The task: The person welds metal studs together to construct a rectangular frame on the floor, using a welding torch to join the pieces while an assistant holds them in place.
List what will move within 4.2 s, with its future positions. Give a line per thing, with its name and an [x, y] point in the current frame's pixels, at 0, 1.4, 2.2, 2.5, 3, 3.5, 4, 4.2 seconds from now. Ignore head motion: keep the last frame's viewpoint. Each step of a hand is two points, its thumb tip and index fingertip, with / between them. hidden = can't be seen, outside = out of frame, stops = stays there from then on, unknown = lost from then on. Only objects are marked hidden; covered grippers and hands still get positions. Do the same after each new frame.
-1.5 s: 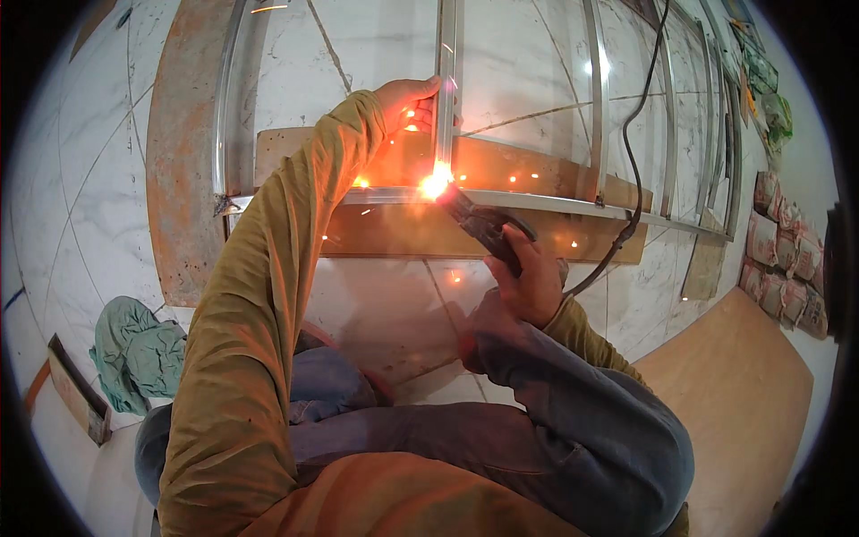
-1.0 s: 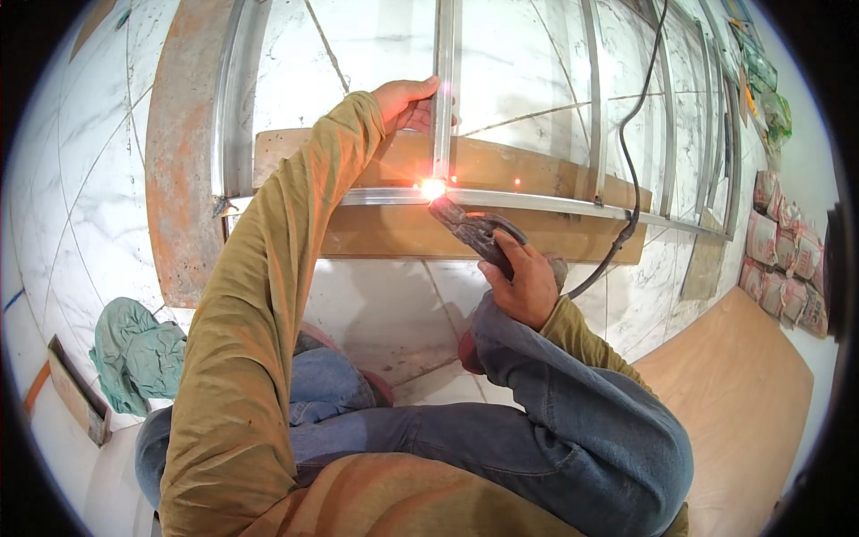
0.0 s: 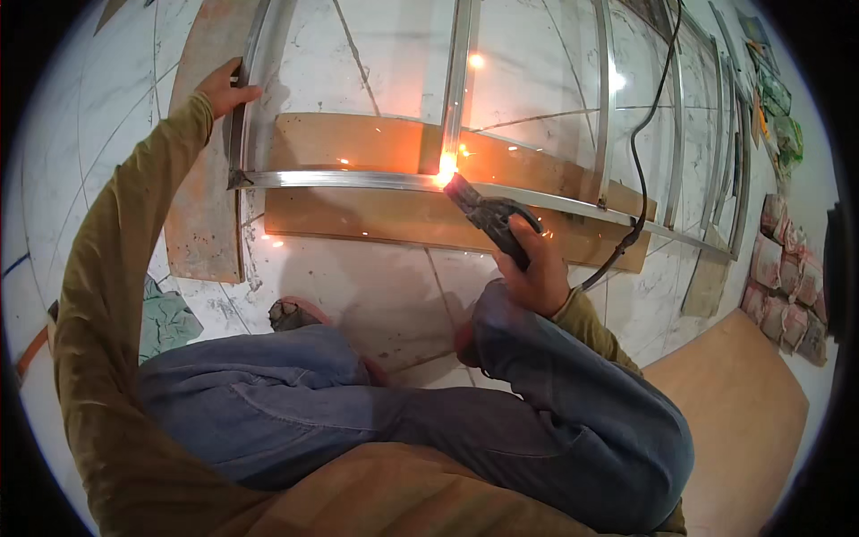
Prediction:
left hand: [260, 88]/[244, 59] [251, 88]/[235, 68] [249, 91]/[233, 69] [250, 90]/[233, 68] [249, 89]/[233, 68] [251, 88]/[237, 68] [249, 87]/[231, 68] [249, 88]/[229, 68]

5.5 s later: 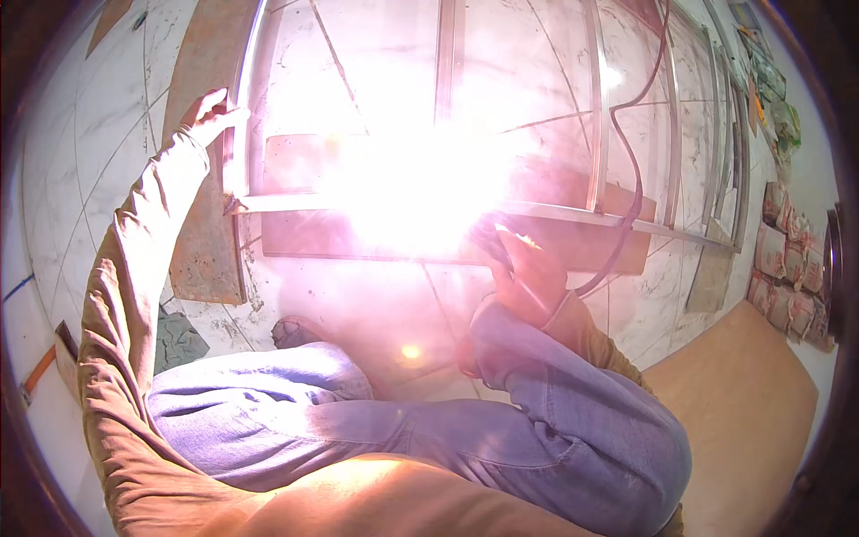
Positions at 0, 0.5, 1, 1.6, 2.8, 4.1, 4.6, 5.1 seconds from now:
black welding electrode holder with cable: [491, 239] [530, 191] [740, 199] outside [617, 67] [605, 80] [610, 71] [734, 55]
left hand: [242, 112]/[233, 104] [245, 114]/[236, 95] [263, 112]/[252, 93] [178, 96]/[183, 73] [176, 61]/[189, 36] unknown
right hand: [497, 262]/[501, 232] [531, 237]/[552, 201] [717, 221]/[739, 192] [593, 28]/[600, 22] [638, 87]/[637, 79] [619, 112]/[634, 96] [620, 109]/[638, 90] [719, 73]/[732, 66]

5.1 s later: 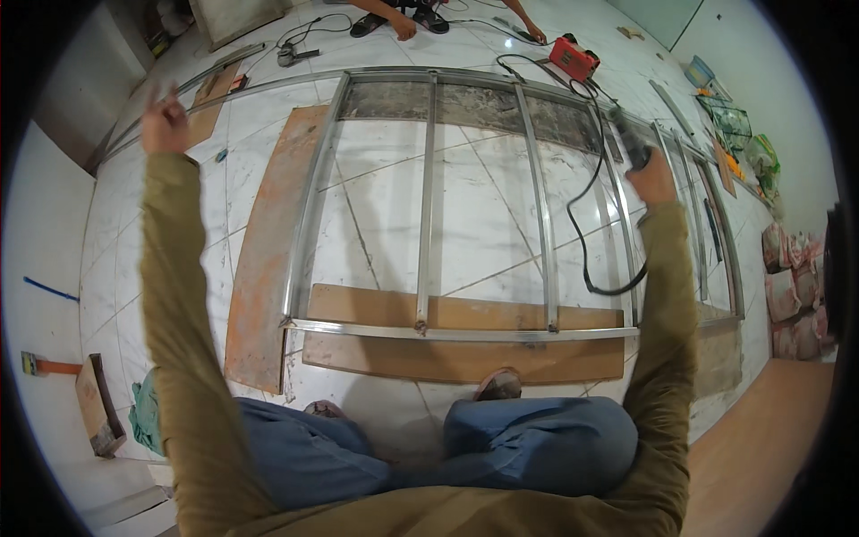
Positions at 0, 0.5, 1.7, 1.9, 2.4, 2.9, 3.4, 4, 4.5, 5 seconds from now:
black welding electrode holder with cable: [631, 141] [599, 148] [548, 153] [548, 154] [545, 152] [540, 149] [555, 133] [510, 13] outside outside
long thin welding rod: hidden hidden hidden hidden hidden [419, 20] [404, 76] [332, 28] outside outside
left hand: [149, 94]/[151, 79] [211, 215]/[208, 202] [272, 171]/[270, 149] [340, 127]/[341, 115] [419, 53]/[415, 53] [429, 31]/[416, 37] [422, 95]/[425, 96] [200, 22]/[200, 20] outside outside
right hand: [621, 168]/[634, 152] [608, 162]/[619, 146] [551, 181]/[568, 166] [553, 173]/[566, 170] [549, 170]/[568, 163] [544, 168]/[562, 161] [555, 146]/[576, 133] [516, 55]/[522, 37] [459, 31]/[455, 15] [465, 27]/[461, 13]

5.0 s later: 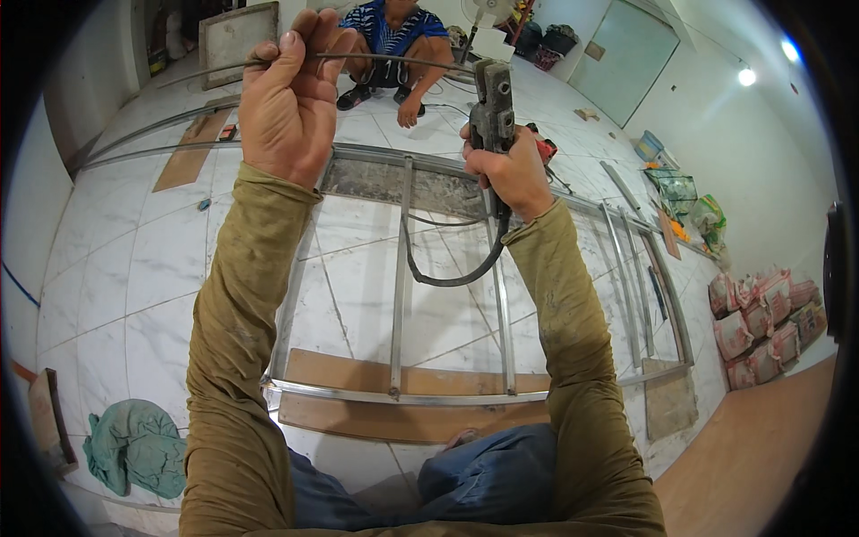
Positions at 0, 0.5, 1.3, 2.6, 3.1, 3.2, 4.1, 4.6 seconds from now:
black welding electrode holder with cable: [493, 115] [490, 118] [455, 145] [455, 160] [477, 210] [482, 215] [554, 448] [549, 455]
long thin welding rod: [315, 56] [319, 60] [325, 107] [336, 132] [413, 303] [425, 329] [485, 448] [462, 418]
left hand: [289, 38]/[276, 49] [295, 42]/[282, 52] [286, 90]/[310, 84] [311, 115]/[333, 108] [327, 123]/[345, 123] [350, 164]/[369, 170] [434, 435]/[488, 445] [455, 432]/[500, 446]
right hand: [472, 157]/[468, 143] [472, 157]/[471, 146] [465, 173]/[488, 123] [464, 185]/[491, 135] [454, 232]/[471, 232] [478, 248]/[484, 239] [559, 459]/[563, 448] [555, 466]/[559, 456]

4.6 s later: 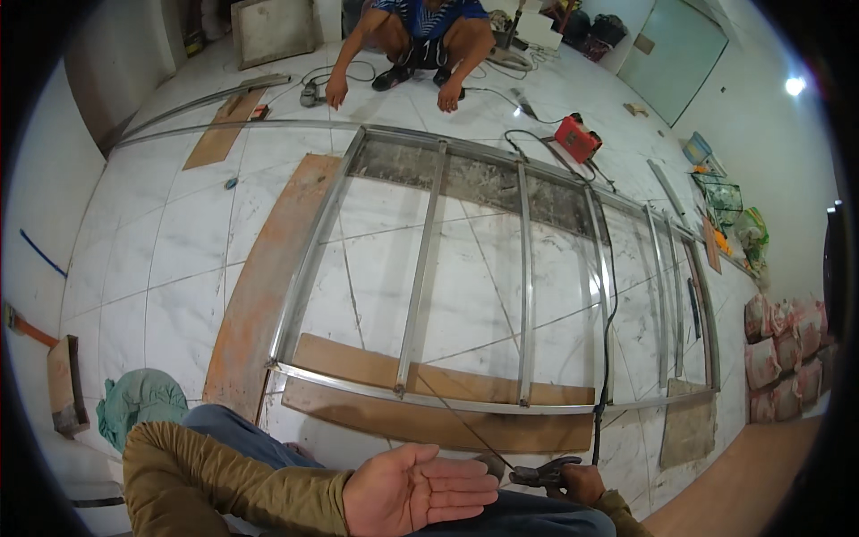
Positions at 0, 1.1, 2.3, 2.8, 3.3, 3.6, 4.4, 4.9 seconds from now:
black welding electrode holder with cable: [548, 475] [544, 456] [530, 490] [529, 488] [532, 487] [532, 484] [546, 491] [538, 486]
long thin welding rod: [464, 422] hidden [444, 435] [447, 435] [449, 433] stops
left hand: [434, 449]/[480, 472] [309, 239]/[332, 242] [211, 314]/[226, 316] [212, 314]/[228, 314] [218, 316]/[231, 314] [222, 320]/[232, 316] [274, 331]/[264, 326] [273, 331]/[265, 325]
right hand: [551, 488]/[558, 478] [541, 475]/[549, 466] [530, 502]/[542, 495] [531, 500]/[546, 496] [533, 499]/[547, 494] [528, 496]/[539, 486] [546, 505]/[560, 499] [538, 502]/[556, 495]

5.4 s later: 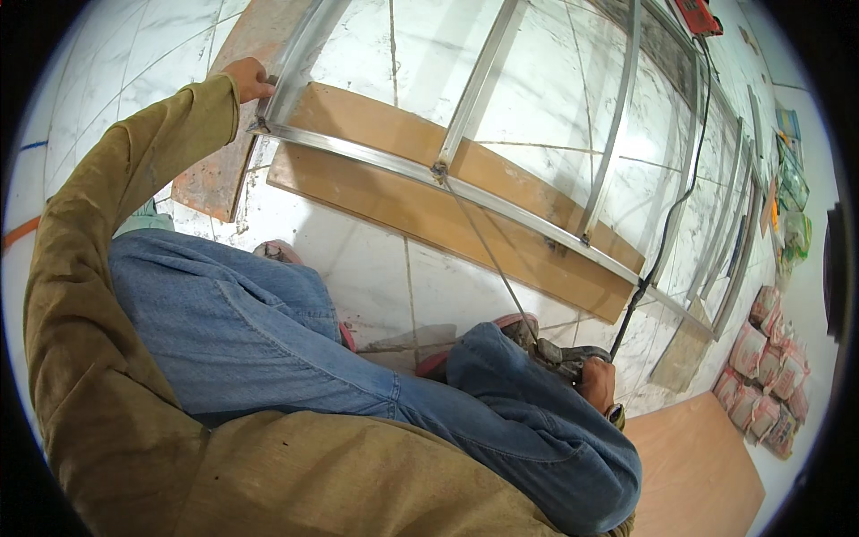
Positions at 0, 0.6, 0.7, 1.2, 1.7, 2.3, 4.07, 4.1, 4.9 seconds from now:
black welding electrode holder with cable: [570, 360] [569, 358] [570, 357] [608, 338] [567, 354] stops
long thin welding rod: [489, 256] [489, 256] [489, 256] [557, 207] [491, 252] stops
right hand: [563, 380]/[584, 378] [566, 378]/[581, 376] [566, 376]/[581, 374] [581, 353]/[585, 351] [560, 369]/[574, 367] [560, 375]/[571, 365] [557, 370]/[561, 356] stops

